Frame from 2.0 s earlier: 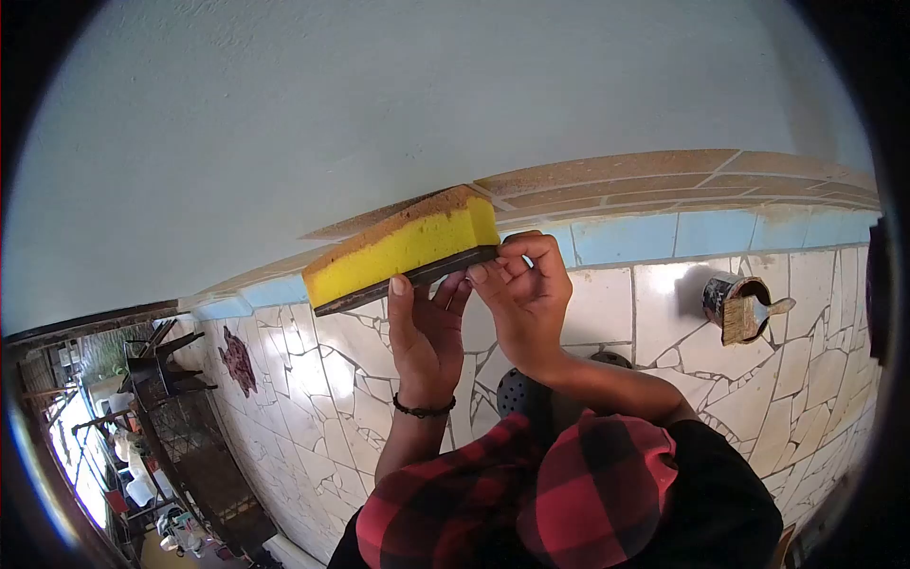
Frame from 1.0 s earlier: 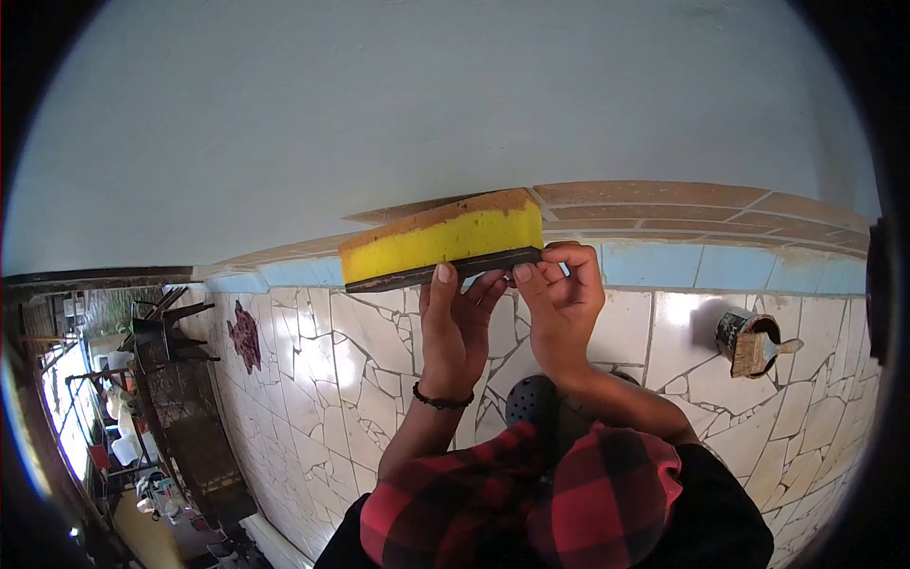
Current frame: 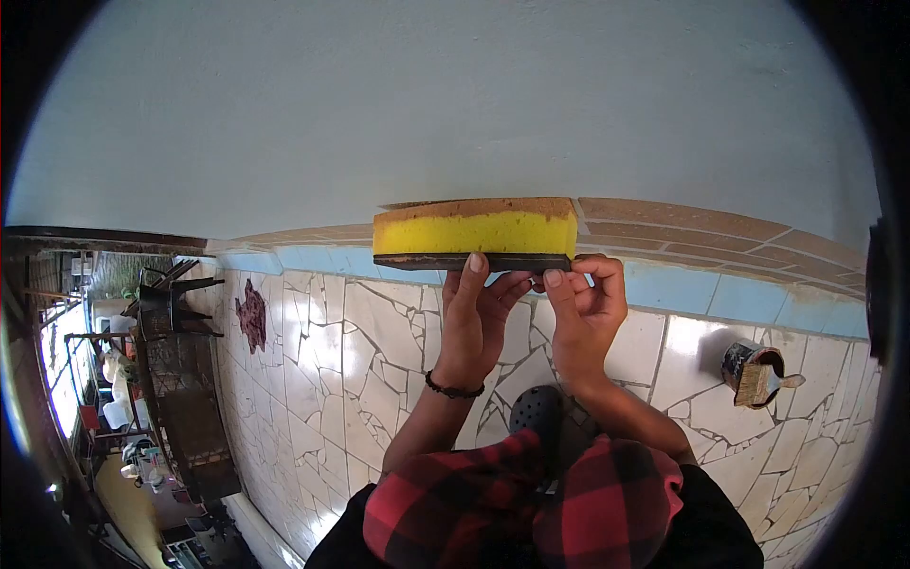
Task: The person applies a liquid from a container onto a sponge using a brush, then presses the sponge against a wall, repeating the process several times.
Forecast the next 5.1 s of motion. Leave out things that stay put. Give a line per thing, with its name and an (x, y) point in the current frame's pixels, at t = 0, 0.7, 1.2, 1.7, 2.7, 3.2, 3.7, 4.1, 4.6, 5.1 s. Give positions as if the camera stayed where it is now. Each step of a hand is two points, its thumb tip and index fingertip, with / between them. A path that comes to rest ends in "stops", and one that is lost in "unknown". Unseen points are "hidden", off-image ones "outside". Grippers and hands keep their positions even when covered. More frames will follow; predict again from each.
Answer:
left hand: (465, 254)/(491, 240) (451, 251)/(496, 235) (416, 263)/(489, 244) (414, 259)/(445, 247) (426, 250)/(417, 253) (433, 238)/(423, 247) (464, 242)/(426, 236) (459, 229)/(431, 248) (455, 232)/(438, 252) (459, 239)/(446, 250)
right hand: (551, 277)/(576, 263) (551, 279)/(575, 265) (548, 279)/(574, 264) (546, 277)/(573, 265) (546, 272)/(573, 266) (557, 241)/(579, 241) (556, 235)/(575, 252) (554, 237)/(575, 252) (551, 237)/(575, 253) (551, 242)/(576, 260)

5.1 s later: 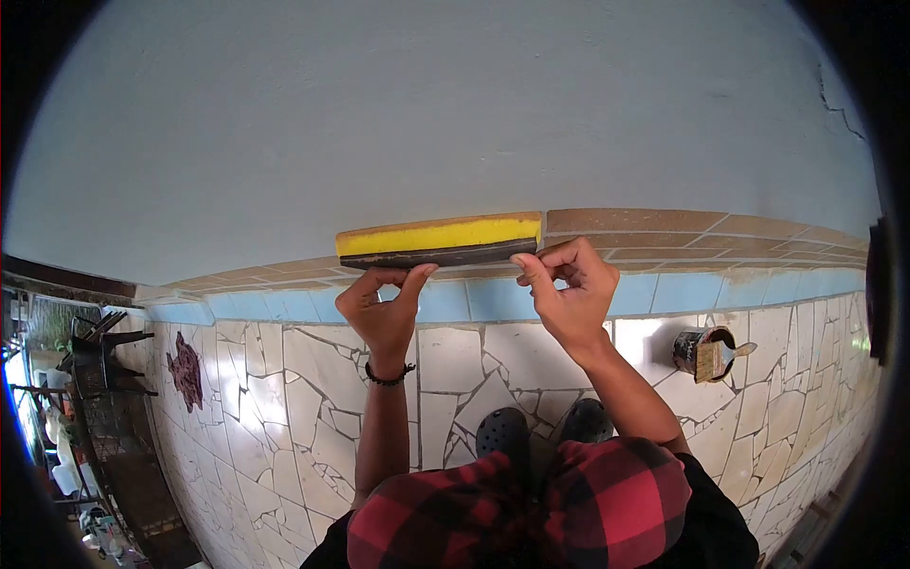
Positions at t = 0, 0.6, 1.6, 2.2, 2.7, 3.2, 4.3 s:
yellow sponge block with black backing: (439, 240) (439, 251) (459, 330) (350, 321) (289, 350) (291, 351) (252, 355)
small paint can: (702, 351) (702, 351) (702, 351) (702, 351) (706, 352) (650, 347) (371, 361)
wide paintbrush: (722, 356) (722, 356) (722, 356) (722, 356) (723, 354) (666, 350) (382, 348)
left hand: (425, 264)/(412, 276) (360, 279)/(385, 284) (423, 377)/(429, 323) (304, 369)/(316, 322) (247, 370)/(267, 335) (265, 361)/(284, 327) (233, 387)/(238, 360)
right hand: (522, 255)/(545, 269) (524, 270)/(538, 276) (544, 365)/(567, 323) (635, 399)/(673, 391) (686, 349)/(725, 351) (633, 354)/(675, 341) (378, 377)/(402, 331)

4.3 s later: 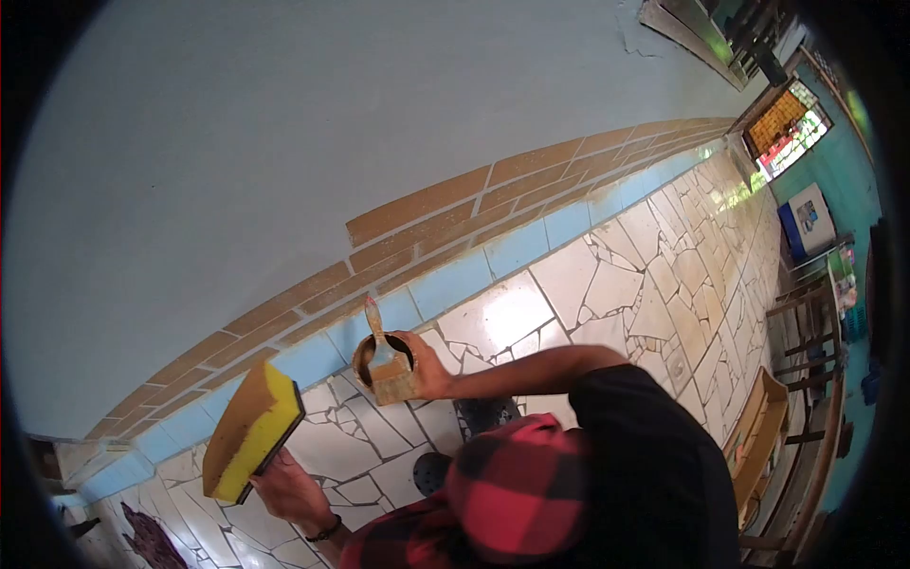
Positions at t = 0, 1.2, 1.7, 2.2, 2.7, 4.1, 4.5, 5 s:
yellow sponge block with black backing: (252, 432) (264, 383) (304, 421) (303, 440) (334, 438) hidden (337, 434) (337, 435)
small paint can: (387, 363) (377, 368) (375, 377) stops
wide paintbrush: (384, 354) (381, 367) (388, 365) (379, 360) (367, 371) (379, 354) (382, 350) (372, 369)
left hand: (248, 485)/(238, 448) (245, 440)/(239, 404) (290, 461)/(280, 431) (273, 454)/(285, 425) (303, 449)/(317, 425) unknown
right hand: (387, 393)/(388, 337) (390, 396)/(385, 345) (416, 324)/(406, 318) (386, 345)/(389, 332) (366, 377)/(362, 361) (385, 345)/(384, 330) (387, 334)/(387, 320) (376, 376)/(373, 362)

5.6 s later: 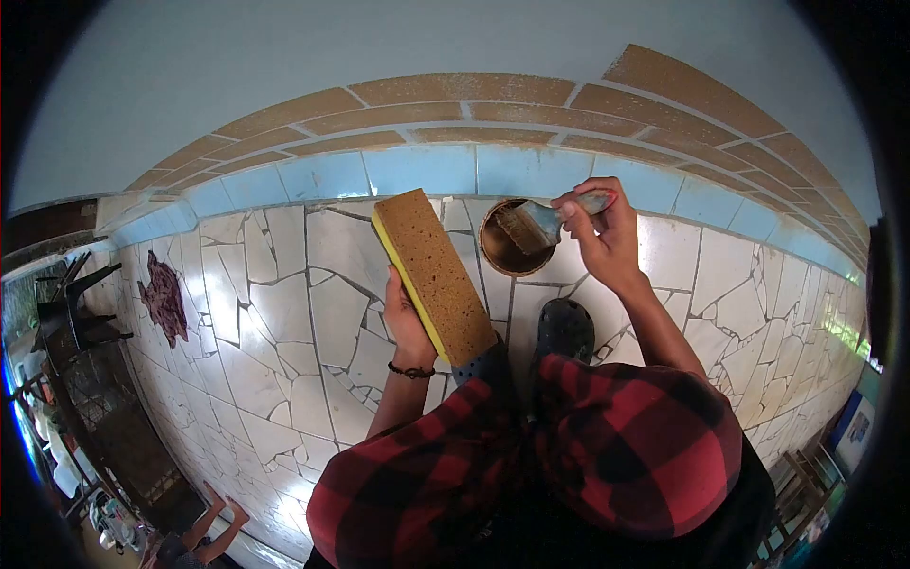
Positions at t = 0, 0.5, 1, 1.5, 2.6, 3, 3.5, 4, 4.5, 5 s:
yellow sponge block with black backing: (434, 277) (445, 277) (454, 266) (467, 260) (479, 281) (477, 278) (470, 267) (467, 278) (464, 270) (447, 254)
wide paintbrush: (549, 218) (553, 219) (559, 220) (573, 221) (579, 212) (578, 173) (541, 230) (528, 221) (514, 254) (480, 359)
left hand: (387, 270)/(421, 251) (401, 268)/(431, 251) (414, 253)/(435, 234) (433, 248)/(454, 232) (455, 259)/(480, 239) (448, 253)/(470, 236) (436, 248)/(462, 235) (431, 255)/(457, 235) (427, 248)/(454, 233) (410, 240)/(438, 224)
right hand: (570, 205)/(577, 191) (595, 190)/(591, 187) (595, 192)/(591, 196) (624, 176)/(617, 169) (616, 180)/(626, 157) (604, 162)/(615, 142) (547, 258)/(563, 245) (533, 261)/(542, 253) (528, 248)/(536, 215) (499, 397)/(497, 384)

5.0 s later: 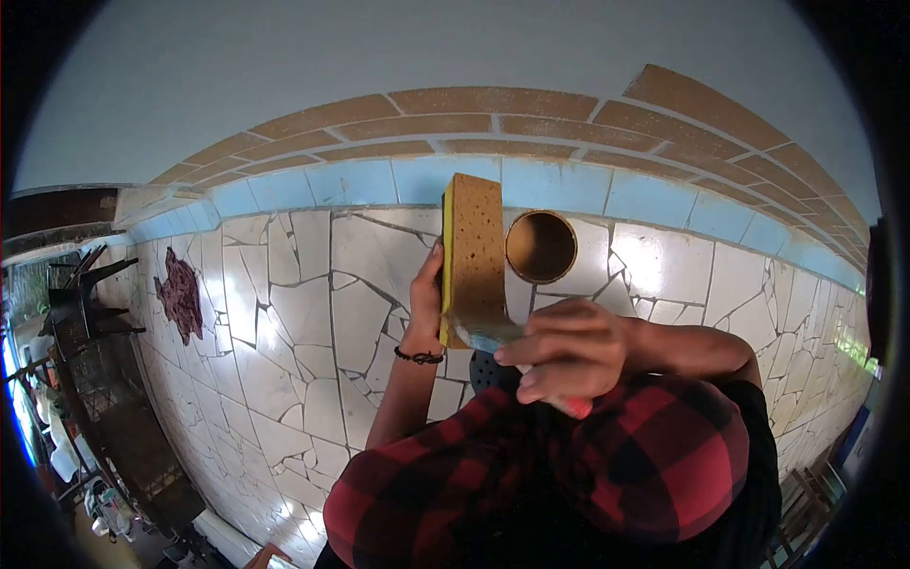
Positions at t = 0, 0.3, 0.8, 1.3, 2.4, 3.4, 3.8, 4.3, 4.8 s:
yellow sponge block with black backing: (473, 260) (476, 264) (472, 259) (476, 287) (450, 287) (449, 285) (469, 282) (452, 285) (456, 280)
wide paintbrush: (509, 354) (536, 226) (515, 302) (561, 188) (540, 232) (567, 221) (588, 215) (534, 242) (556, 234)
left hand: (439, 245)/(466, 231) (441, 249)/(464, 235) (438, 247)/(463, 232) (445, 264)/(466, 248) (417, 275)/(438, 259) (417, 272)/(438, 259) (435, 266)/(454, 255) (421, 274)/(440, 260) (424, 269)/(446, 255)
right hand: (527, 389)/(527, 373) (549, 214)/(555, 185) (534, 294)/(535, 263) (591, 165)/(598, 140) (538, 240)/(547, 219) (595, 193)/(598, 187) (627, 184)/(625, 185) (535, 254)/(542, 236) (562, 234)/(572, 220)

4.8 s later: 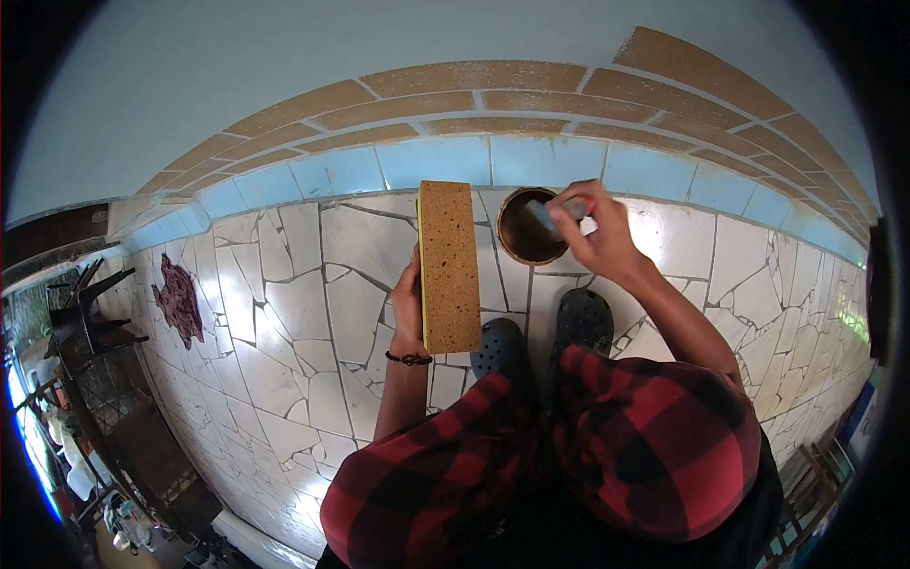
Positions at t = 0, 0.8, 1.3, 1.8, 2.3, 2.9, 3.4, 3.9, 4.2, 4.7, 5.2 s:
yellow sponge block with black backing: (448, 266) (458, 266) (481, 270) (491, 291) (485, 297) (492, 295) (472, 271) (468, 260) (458, 248) (465, 270) (460, 274)
wide paintbrush: (549, 213) (575, 204) (575, 200) (588, 160) (592, 173) (604, 157) (547, 244) (531, 216) (515, 324) (506, 304) (517, 237)
left hand: (414, 257)/(436, 240) (419, 255)/(438, 237) (445, 256)/(466, 242) (461, 269)/(484, 247) (460, 269)/(492, 249) (462, 262)/(496, 250) (435, 247)/(464, 229) (432, 242)/(459, 221) (421, 236)/(446, 216) (427, 252)/(453, 233) (422, 257)/(447, 237)
right hand: (556, 212)/(566, 198) (612, 168)/(612, 170) (617, 153)/(615, 157) (633, 123)/(632, 118) (638, 116)/(636, 109) (645, 111)/(646, 105) (561, 283)/(573, 271) (545, 270)/(550, 254) (536, 345)/(541, 312) (529, 337)/(523, 331) (536, 218)/(544, 189)

